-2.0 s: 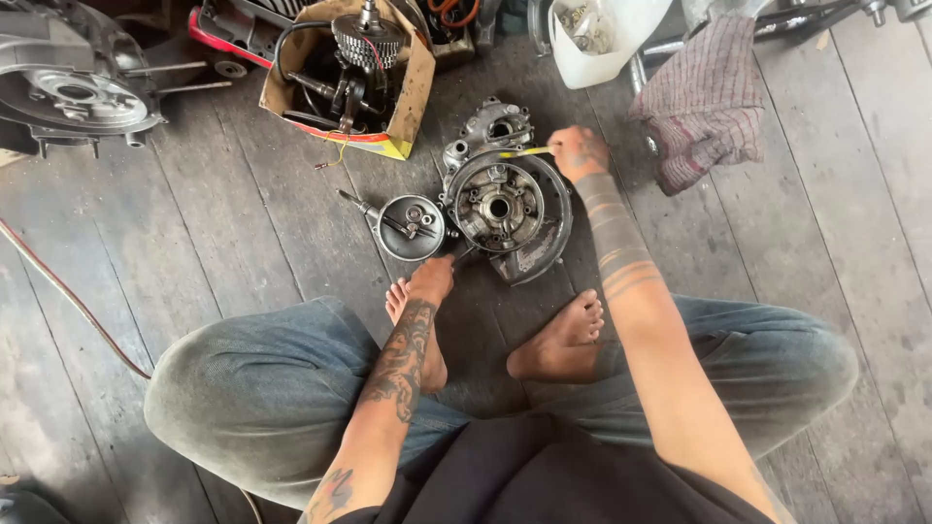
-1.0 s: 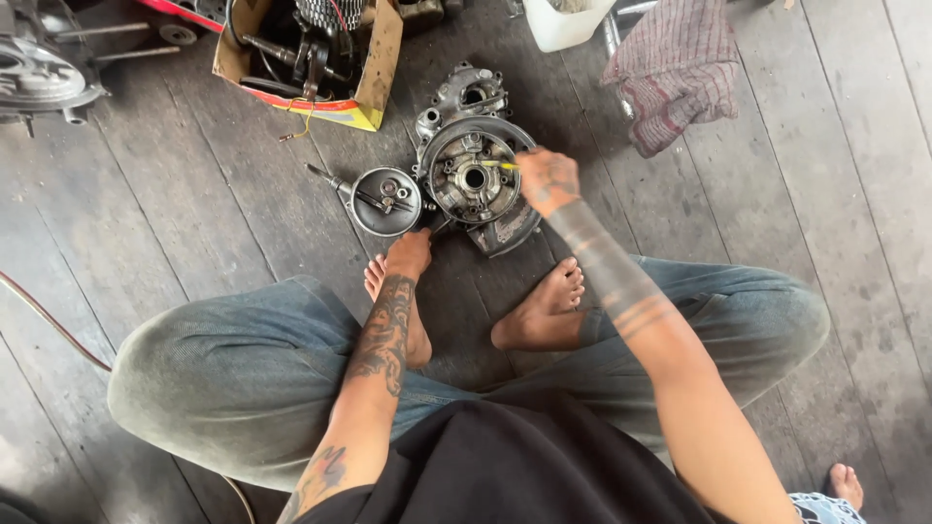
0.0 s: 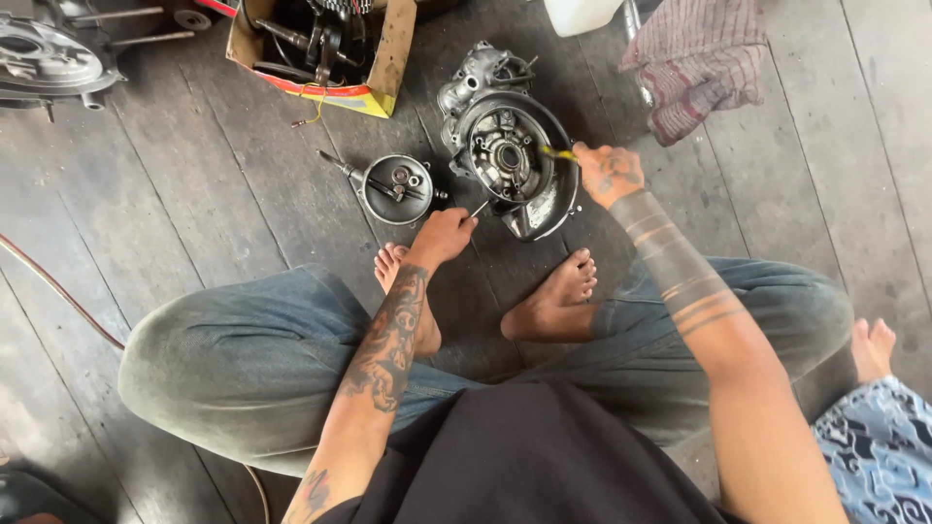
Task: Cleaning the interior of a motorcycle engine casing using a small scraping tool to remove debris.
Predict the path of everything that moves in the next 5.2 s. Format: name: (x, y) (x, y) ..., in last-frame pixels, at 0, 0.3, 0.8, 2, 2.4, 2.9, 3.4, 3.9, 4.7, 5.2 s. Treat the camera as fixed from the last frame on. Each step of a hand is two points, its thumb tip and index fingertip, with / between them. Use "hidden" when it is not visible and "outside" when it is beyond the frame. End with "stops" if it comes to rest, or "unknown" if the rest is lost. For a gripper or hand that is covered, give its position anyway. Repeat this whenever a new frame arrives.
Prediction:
metal engine casing half: (505, 146) (510, 137) (513, 134) (510, 129) (512, 140) (507, 127) stops
small yellow-handled brush: (561, 154) (557, 178) (559, 155) (562, 130) (562, 145) (559, 133) (562, 135) (556, 130) (549, 110) (573, 106)
left hand: (469, 220)/(465, 232) (476, 203)/(472, 219) stops
right hand: (578, 166)/(575, 162) (578, 202)/(581, 197) (576, 169)/(571, 159) (583, 150)/(584, 145) (579, 161)/(585, 152) (575, 150)/(582, 145) (578, 145)/(592, 149) (577, 147)/(582, 153) (565, 130)/(576, 132) (588, 127)/(595, 129)

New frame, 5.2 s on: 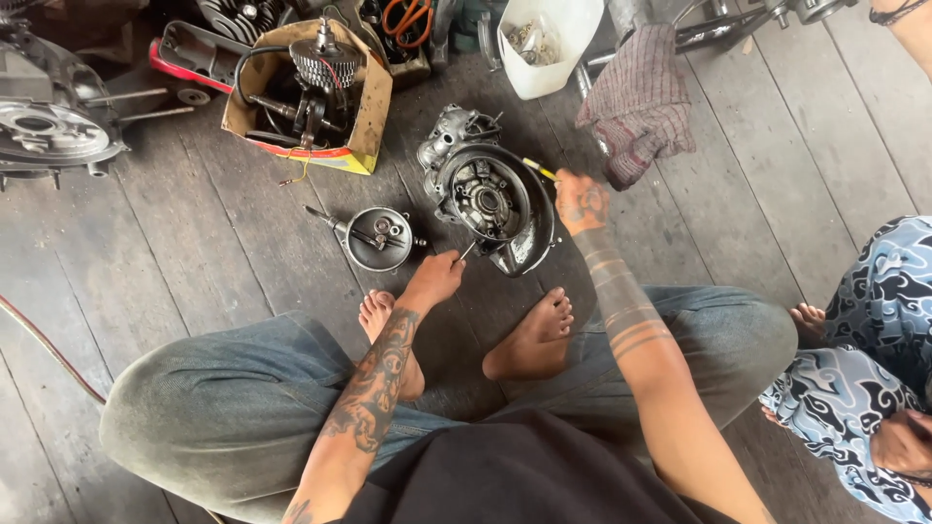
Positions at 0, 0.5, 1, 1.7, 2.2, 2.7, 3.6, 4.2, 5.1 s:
metal engine casing half: (486, 191) (485, 188) (477, 188) (468, 191) (463, 188) (465, 193) (465, 194) (466, 186) (472, 199)
small yellow-handled brush: (542, 170) (533, 192) (517, 194) (525, 211) (512, 213) (504, 200) (505, 186) (519, 205) (520, 191)
left hand: (461, 264)/(457, 272) (460, 259)/(459, 264) (442, 242)/(442, 247) (442, 238)/(441, 250) (456, 231)/(439, 235) (447, 218)/(443, 221) (445, 225)/(451, 208) (452, 220)/(459, 200) (463, 229)/(467, 210)
right hand: (556, 187)/(562, 189) (555, 199)/(552, 199) (544, 207)/(539, 202) (543, 227)/(542, 219) (526, 236)/(527, 226) (526, 223)/(520, 209) (529, 203)/(522, 192) (536, 219)/(533, 217) (538, 209)/(538, 197)

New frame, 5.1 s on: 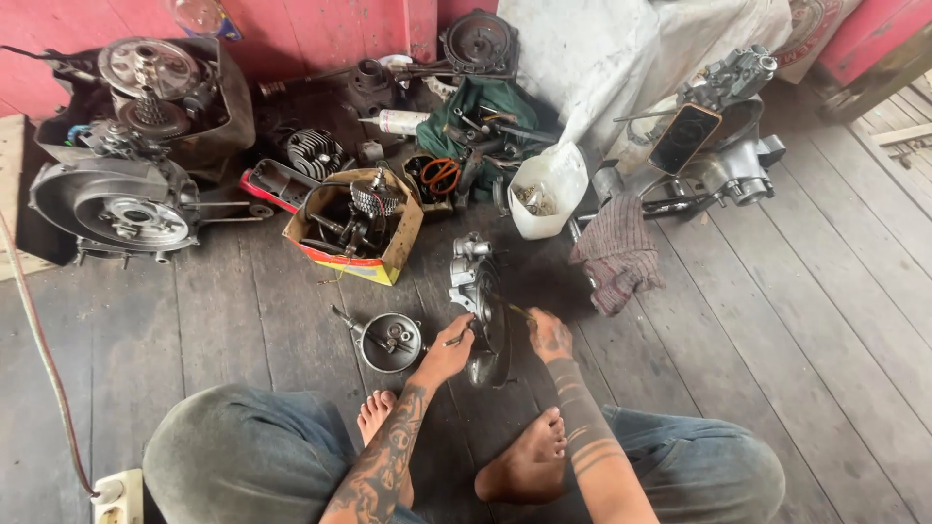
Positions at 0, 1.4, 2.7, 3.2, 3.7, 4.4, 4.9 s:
small yellow-handled brush: (517, 310) (512, 307) (511, 320) (510, 324) (503, 319) (493, 276) (493, 280)
right hand: (532, 326)/(532, 316) (528, 330)/(527, 315) (529, 334)/(525, 326) (526, 338)/(526, 328) (516, 344)/(518, 330) (514, 286)/(506, 276) (509, 293)/(511, 289)

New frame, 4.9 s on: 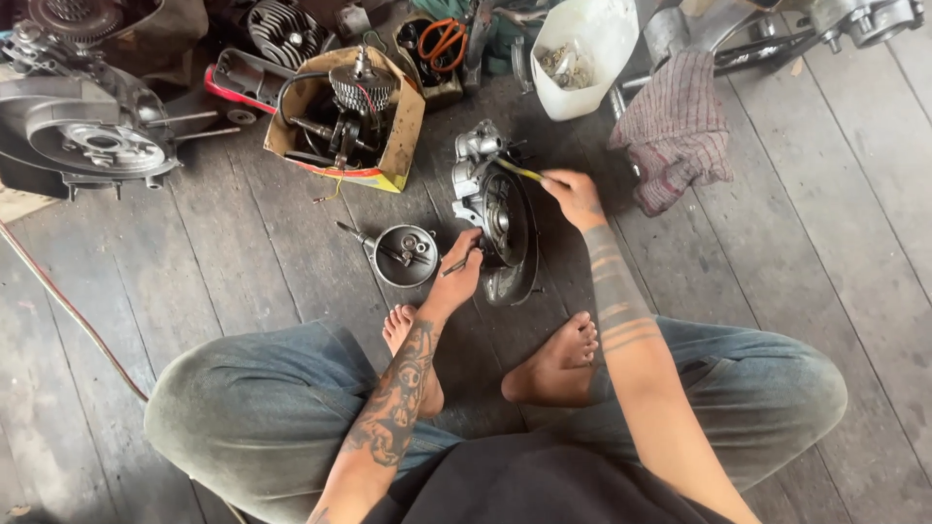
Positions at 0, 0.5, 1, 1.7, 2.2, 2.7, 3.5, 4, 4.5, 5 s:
small yellow-handled brush: (523, 172) (522, 170) (536, 189) (524, 164) (488, 172) (489, 171) (504, 173) (511, 172) (503, 175) (531, 197)
left hand: (475, 251)/(480, 231) (476, 249)/(482, 230) (467, 244)/(477, 225) (461, 248)/(473, 230) (445, 249)/(458, 234) (443, 248)/(456, 233) (449, 249)/(461, 234) (447, 245)/(459, 229) (451, 245)/(461, 228) (456, 244)/(465, 230)
right hand: (543, 187)/(545, 180) (535, 178)/(535, 171) (547, 195)/(553, 193) (535, 170)/(533, 162) (511, 162)/(507, 158) (505, 167)/(502, 162) (515, 176)/(514, 167) (521, 176)/(523, 168) (514, 187)/(516, 180) (543, 207)/(546, 204)

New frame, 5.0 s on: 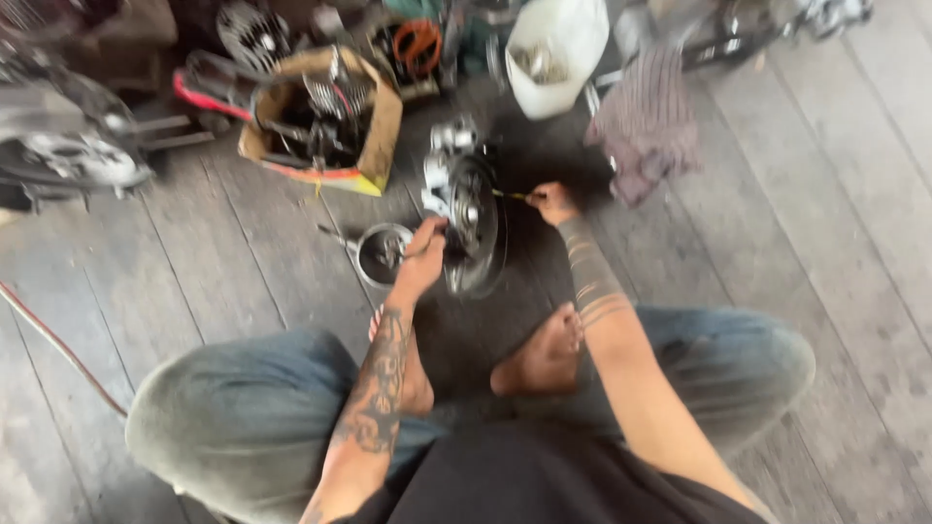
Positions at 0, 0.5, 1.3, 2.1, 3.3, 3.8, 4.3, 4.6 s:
small yellow-handled brush: (514, 195) (522, 228) (505, 289) (526, 271) (491, 269) (496, 272) (520, 277) (503, 275)
left hand: (440, 243)/(449, 228) (450, 241)/(459, 225) (461, 240)/(469, 223) (455, 239)/(464, 222) stops
right hand: (526, 205)/(529, 202) (536, 238)/(534, 234) (528, 282)/(528, 293) (536, 279)/(536, 277) (516, 279)/(514, 281) (518, 280)/(514, 276) (537, 283)/(535, 283) (523, 281)/(520, 278)

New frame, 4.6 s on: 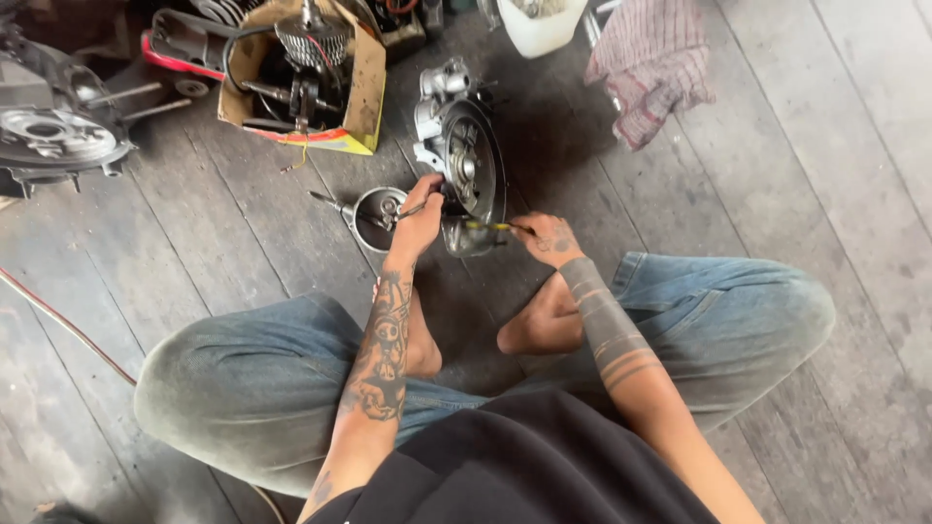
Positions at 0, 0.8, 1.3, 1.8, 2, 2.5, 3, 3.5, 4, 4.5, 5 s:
small yellow-handled brush: (494, 226) (507, 215) (490, 227) (512, 199) (514, 157) (491, 137) (485, 137) (485, 130) (474, 119) (469, 132) (472, 123)
right hand: (515, 231)/(512, 228) (518, 220)/(520, 214) (510, 218)/(511, 222) (534, 200)/(539, 203) (534, 170)/(540, 170) (509, 157)/(510, 164) (506, 159)/(492, 136) (520, 158)/(500, 137) (511, 152)/(489, 115) (494, 160)/(477, 135) (497, 151)/(475, 121)

